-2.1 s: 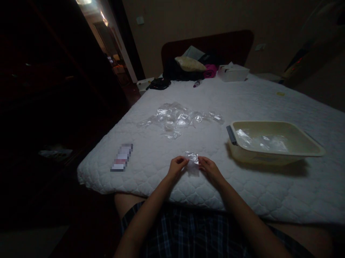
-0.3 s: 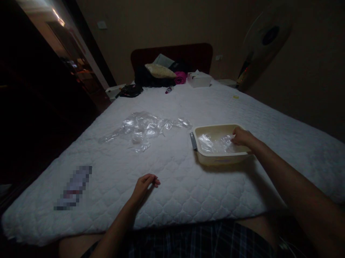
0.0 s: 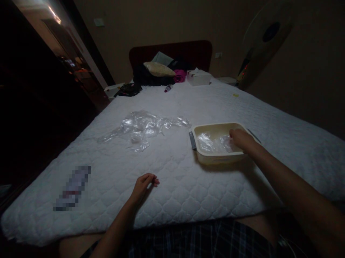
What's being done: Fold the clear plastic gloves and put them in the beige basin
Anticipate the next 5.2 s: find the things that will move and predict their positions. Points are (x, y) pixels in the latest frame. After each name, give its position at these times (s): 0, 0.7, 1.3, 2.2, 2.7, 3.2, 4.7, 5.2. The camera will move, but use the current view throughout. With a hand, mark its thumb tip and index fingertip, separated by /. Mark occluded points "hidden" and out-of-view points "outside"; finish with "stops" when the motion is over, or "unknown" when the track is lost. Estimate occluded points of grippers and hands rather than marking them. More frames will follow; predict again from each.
clear plastic glove: (140, 147) (140, 147) (140, 147) (139, 145) (144, 152) (146, 164) (151, 173) (157, 171)
left hand: (154, 175)/(157, 178) (155, 175)/(157, 179) (154, 175)/(157, 179) (144, 154)/(146, 145) (145, 158)/(147, 156) (135, 161)/(140, 163) (146, 169)/(147, 167) (144, 165)/(148, 167)
right hand: (232, 139)/(231, 136) (229, 146)/(222, 142) (164, 156)/(161, 150) (161, 164)/(160, 158) (161, 164)/(160, 158) (160, 164)/(160, 159) (164, 164)/(163, 165) (168, 161)/(168, 163)

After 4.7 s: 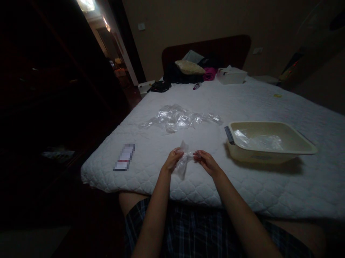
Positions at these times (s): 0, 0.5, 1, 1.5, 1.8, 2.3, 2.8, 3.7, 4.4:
clear plastic glove: (183, 159) (189, 158) (190, 162) (192, 163) (192, 165) (191, 163) (187, 159) (192, 158) (188, 153)
left hand: (183, 152)/(182, 152) (181, 150)/(183, 153) (188, 157)/(187, 154) (182, 151)/(182, 160) (187, 155)/(187, 159) (186, 155)/(187, 155) (180, 149)/(183, 151) (187, 156)/(185, 154) (180, 150)/(180, 149)

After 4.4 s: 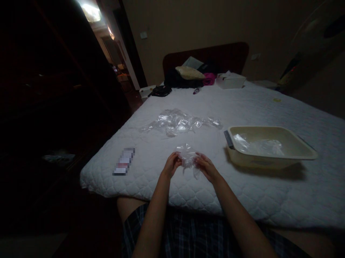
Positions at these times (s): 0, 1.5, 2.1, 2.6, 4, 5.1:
clear plastic glove: (188, 158) (190, 158) (190, 159) (189, 160) (186, 167) (195, 162)
right hand: (198, 159)/(197, 153) (200, 156)/(198, 156) (196, 161)/(196, 155) (197, 161)/(195, 154) (192, 162)/(194, 156) (212, 156)/(214, 154)

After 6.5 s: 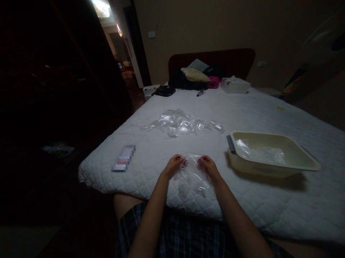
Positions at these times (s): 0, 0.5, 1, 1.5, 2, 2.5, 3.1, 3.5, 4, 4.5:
clear plastic glove: (192, 175) (192, 169) (196, 169) (189, 180) (187, 173) (192, 171) (188, 166) stops
left hand: (183, 158)/(184, 159) (177, 153)/(178, 154) (167, 151)/(175, 151) (179, 156)/(183, 160) (179, 155)/(181, 157) (182, 152)/(183, 155) (174, 145)/(176, 149) (177, 154)/(174, 151) (177, 157)/(175, 154) (173, 156)/(172, 155)
right hand: (201, 159)/(202, 158) (209, 157)/(210, 156) (214, 156)/(214, 157) (204, 159)/(203, 157) (204, 157)/(201, 158) (206, 158)/(206, 159) (207, 159)/(207, 157) (209, 158)/(209, 157) (211, 160)/(211, 159) (212, 160)/(212, 160)

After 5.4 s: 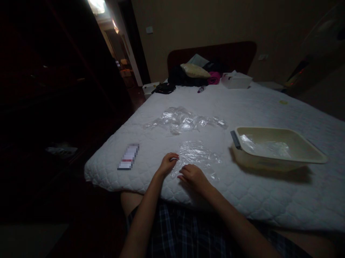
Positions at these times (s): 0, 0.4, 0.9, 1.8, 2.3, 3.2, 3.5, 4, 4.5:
right hand: (180, 176)/(180, 174) (176, 178)/(174, 179) (182, 162)/(181, 162) (190, 156)/(189, 152) (191, 157)/(189, 157) (184, 184)/(183, 185) (184, 183)/(184, 184) (193, 156)/(191, 156) (193, 156)/(191, 156)

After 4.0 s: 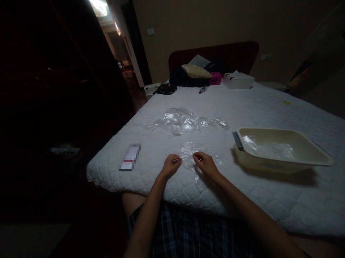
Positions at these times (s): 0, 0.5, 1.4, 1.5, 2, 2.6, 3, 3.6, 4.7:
left hand: (180, 161)/(181, 161) (183, 161)/(182, 161) (188, 171)/(191, 166) (187, 171)/(190, 166) (187, 170)/(191, 164) (188, 172)/(193, 168) (189, 172)/(193, 169) (190, 173)/(195, 168) (197, 172)/(200, 168)
right hand: (195, 157)/(192, 157) (194, 158)/(192, 157) (198, 156)/(195, 154) (201, 158)/(198, 156) (201, 187)/(199, 187) (201, 165)/(197, 163) (197, 156)/(194, 154) (195, 156)/(195, 156) (217, 184)/(214, 185)

